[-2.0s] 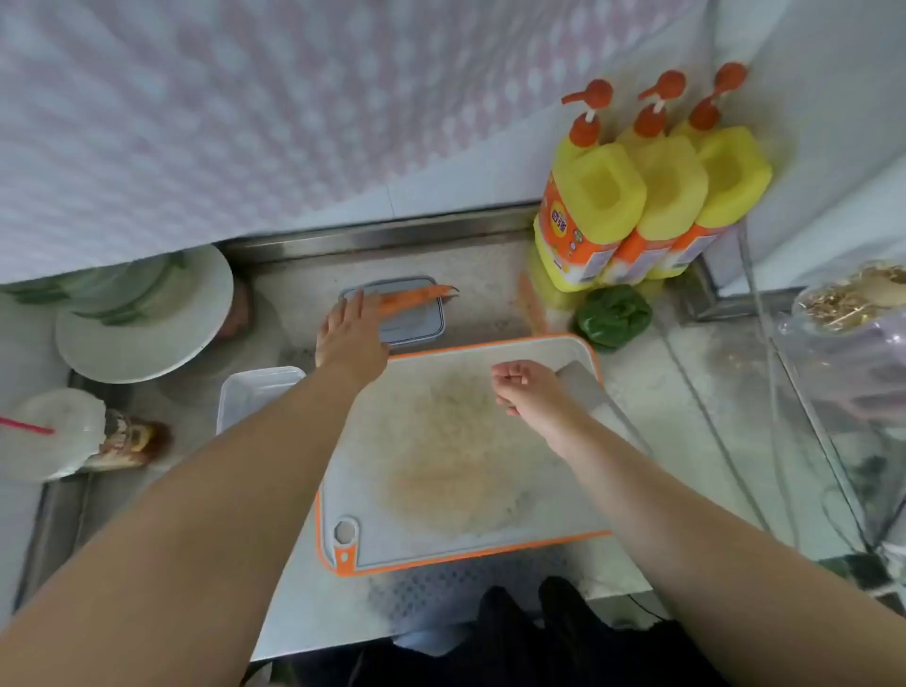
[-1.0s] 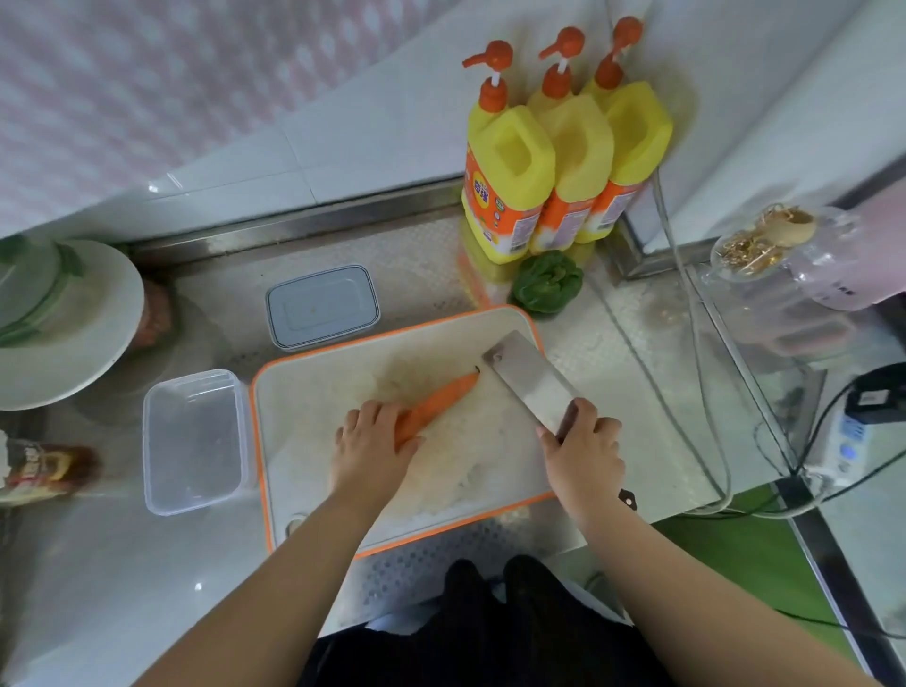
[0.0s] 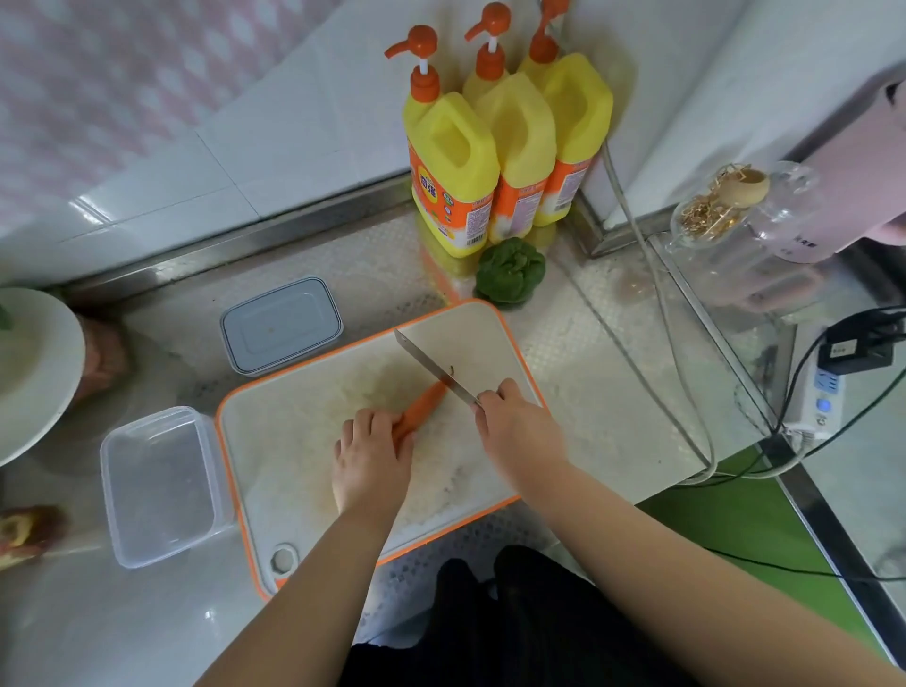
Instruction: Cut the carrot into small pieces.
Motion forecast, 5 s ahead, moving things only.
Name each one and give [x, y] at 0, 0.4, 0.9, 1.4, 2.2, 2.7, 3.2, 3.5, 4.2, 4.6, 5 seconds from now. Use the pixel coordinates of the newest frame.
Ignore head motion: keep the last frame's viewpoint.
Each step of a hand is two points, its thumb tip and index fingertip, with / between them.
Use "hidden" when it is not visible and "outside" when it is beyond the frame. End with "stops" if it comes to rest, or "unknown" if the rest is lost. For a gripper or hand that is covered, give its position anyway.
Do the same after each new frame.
orange carrot: [416, 411] [418, 410] [398, 443] [395, 419] [399, 417] [395, 414] [392, 417] [381, 417] [382, 433] [374, 431] [372, 436]
steel cleaver with black handle: [443, 374] [441, 372] [457, 360] [435, 368] [401, 381] [393, 373] [405, 377] [428, 378] [398, 412] [370, 435] [360, 444]
left hand: [407, 434]/[395, 421] [407, 437]/[393, 422] [382, 451]/[409, 428] [388, 455]/[384, 416] [392, 447]/[386, 429] [389, 445]/[383, 429] [385, 446]/[376, 421] [375, 442]/[361, 417] [375, 479]/[367, 471] [366, 473]/[349, 457] [361, 479]/[348, 474]
right hand: [482, 416]/[494, 424] [486, 407]/[487, 403] [489, 384]/[497, 392] [472, 401]/[481, 406] [467, 418]/[469, 417] [459, 405]/[451, 400] [440, 409]/[454, 402] [468, 403]/[481, 418] [446, 425]/[465, 430] [427, 444]/[445, 447] [423, 449]/[441, 450]

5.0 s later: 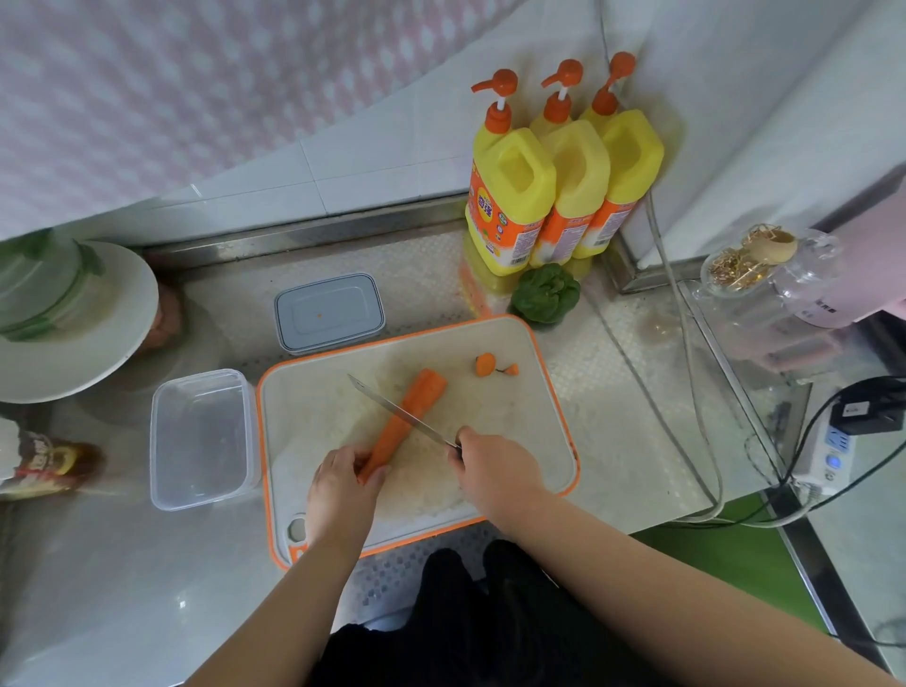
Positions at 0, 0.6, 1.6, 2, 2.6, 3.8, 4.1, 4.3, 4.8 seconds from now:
orange carrot: [399, 425] [391, 423] [380, 458] [379, 456] [375, 446] [384, 441] stops
steel cleaver with black handle: [408, 415] [397, 412] [402, 439] [401, 440] [396, 436] [386, 434] [400, 445] [386, 433] [396, 441]
left hand: [384, 464]/[372, 457] [383, 459]/[371, 458] [389, 472]/[388, 465] [412, 477]/[391, 459] [399, 464]/[394, 455] stops
right hand: [450, 440]/[464, 446] [441, 441]/[451, 447] [437, 466]/[455, 478] [439, 472]/[454, 483] [434, 468]/[445, 476] [445, 470]/[441, 470] [459, 486]/[459, 481] [448, 478]/[445, 473] [460, 483]/[458, 478]

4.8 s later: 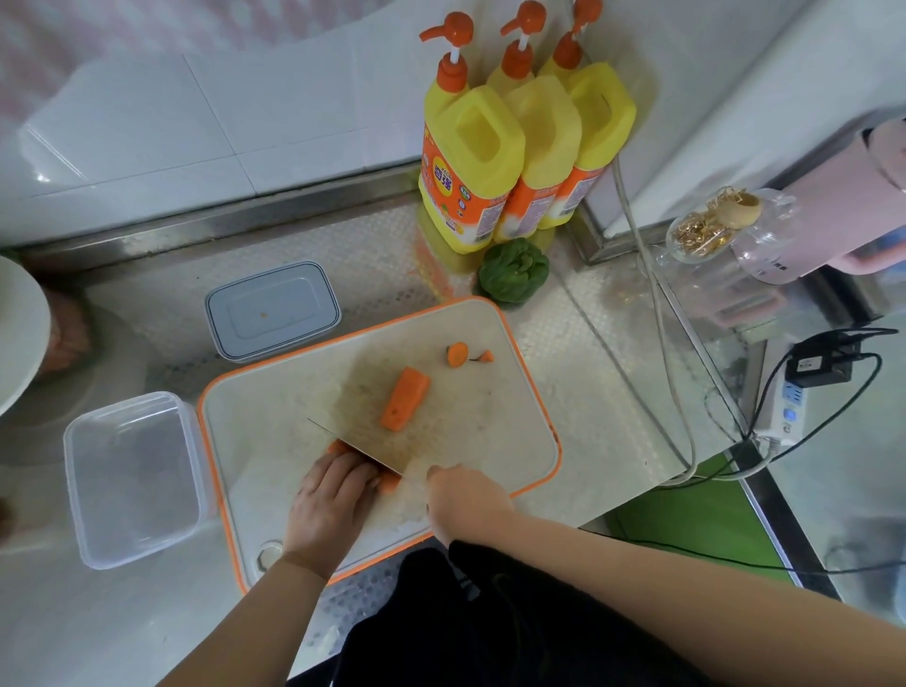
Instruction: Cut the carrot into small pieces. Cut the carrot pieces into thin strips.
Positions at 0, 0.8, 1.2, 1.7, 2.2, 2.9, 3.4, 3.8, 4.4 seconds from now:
orange carrot: [367, 466] [369, 468] [369, 477] [390, 483] [375, 505] [375, 505] [375, 505] [375, 505] [376, 497]
steel cleaver with black handle: [369, 450] [354, 441] [361, 441] [395, 394] [448, 367] [448, 385] [452, 389] [446, 394] [412, 423]
thick carrot chunk: [405, 399] [405, 399] [405, 399] [405, 399] [386, 369] [345, 350] stops
left hand: [371, 469]/[370, 463] [370, 468]/[369, 464] [370, 473]/[369, 467] [381, 459]/[366, 450] [388, 385]/[369, 352] [356, 361]/[339, 318] [378, 468]/[387, 448] [374, 463]/[397, 450] [365, 487]/[371, 472]
right hand: [444, 487]/[441, 480] [419, 480]/[416, 479] [421, 475]/[421, 477] [437, 441]/[442, 442] [472, 417]/[478, 429] [476, 435]/[487, 453] [480, 439]/[489, 457] [477, 443]/[486, 462] [457, 458]/[465, 466]

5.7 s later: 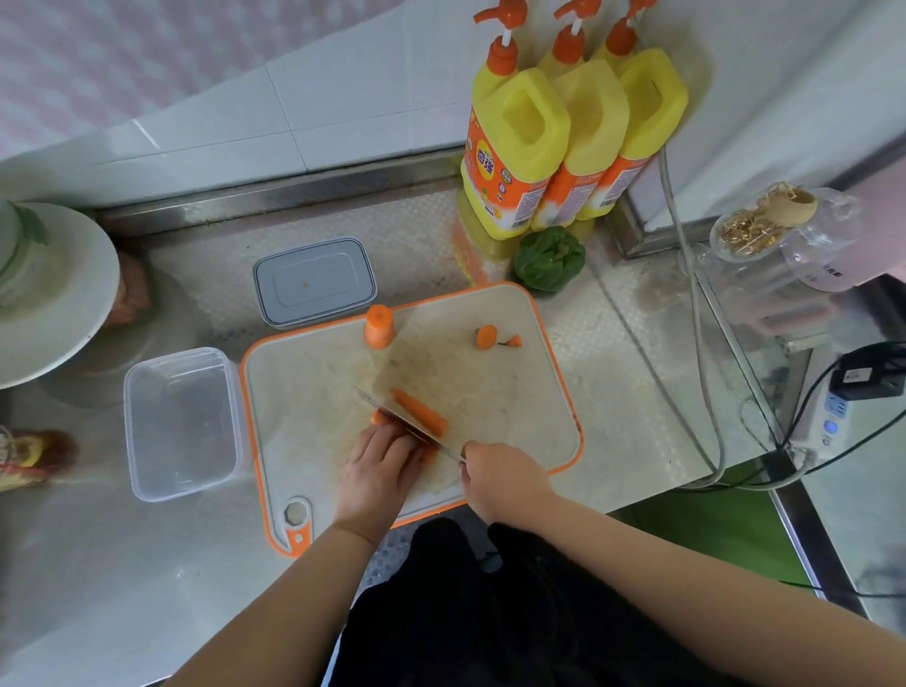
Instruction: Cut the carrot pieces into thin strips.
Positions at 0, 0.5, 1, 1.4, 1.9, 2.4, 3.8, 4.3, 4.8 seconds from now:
orange carrot: [403, 435] [405, 430] [402, 428] [408, 433] [422, 444] [416, 442] [403, 427] stops
steel cleaver with black handle: [413, 426] [416, 427] [404, 416] [404, 415] [423, 401] [421, 423] [393, 414] [400, 415] [402, 426]
left hand: [419, 443]/[413, 442] [412, 441]/[413, 438] [411, 440]/[412, 436] [416, 443]/[411, 441] [393, 424]/[388, 422] [410, 452]/[407, 448] [410, 440]/[411, 437] [406, 443]/[408, 440] [409, 445]/[402, 442]
right hand: [466, 460]/[470, 464] [475, 467]/[470, 459] [467, 461]/[460, 460] [466, 457]/[457, 453] [467, 437]/[474, 441] [468, 450]/[474, 457] [466, 466]/[456, 458] [454, 450]/[457, 454] [462, 466]/[462, 463]

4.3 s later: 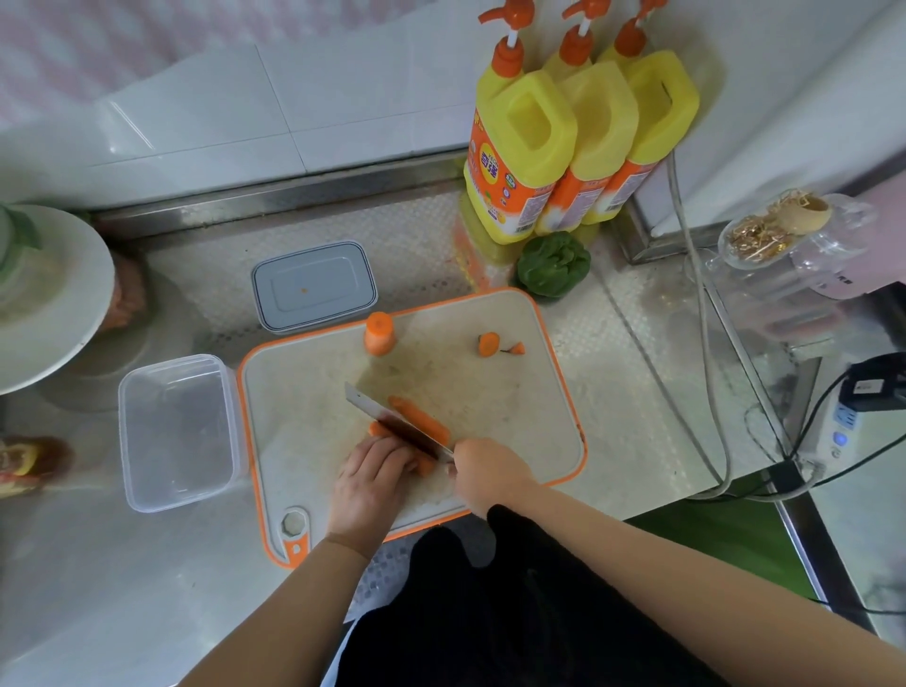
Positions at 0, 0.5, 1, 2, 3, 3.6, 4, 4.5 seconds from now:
steel cleaver with black handle: [401, 424] [403, 435] [397, 433] [397, 424] [404, 444] [392, 436] [390, 429] [387, 426]
right hand: [455, 460]/[459, 464] [464, 478]/[463, 473] [472, 487]/[463, 478] [440, 476]/[438, 434] [458, 480]/[460, 475] [459, 486]/[455, 481] [435, 479]/[430, 464] [444, 473]/[440, 452]

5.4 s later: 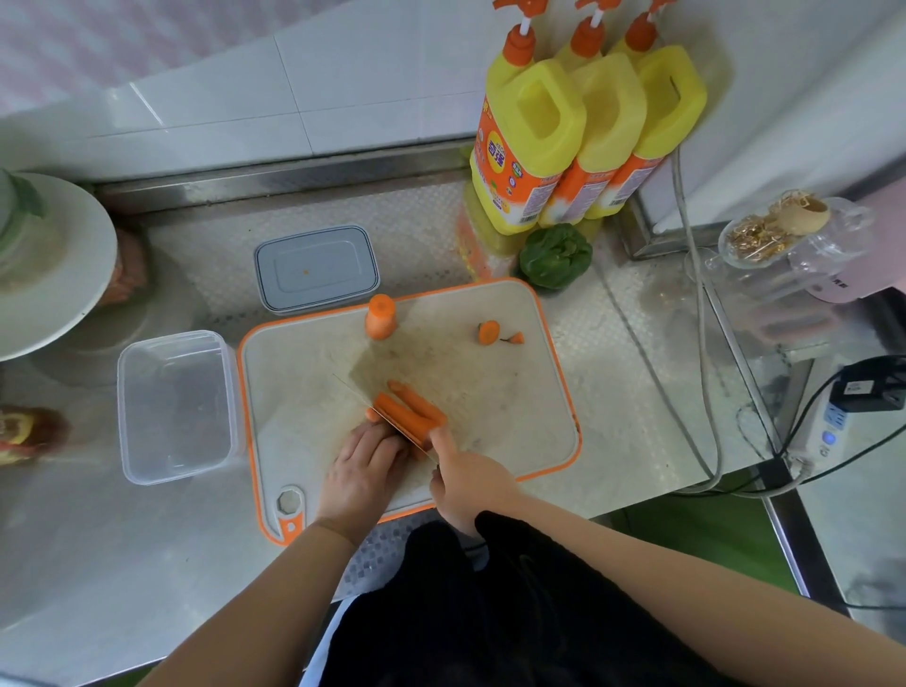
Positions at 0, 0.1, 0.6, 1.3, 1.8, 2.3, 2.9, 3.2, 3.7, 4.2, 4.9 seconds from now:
right hand: [435, 468]/[427, 431] [431, 468]/[423, 427] [437, 454]/[449, 437] [447, 463]/[454, 467] [448, 468]/[453, 466] [444, 458]/[441, 450] [432, 448]/[425, 422] [443, 471]/[433, 440] [440, 465]/[436, 448] [436, 467]/[439, 446] [433, 462]/[443, 448]

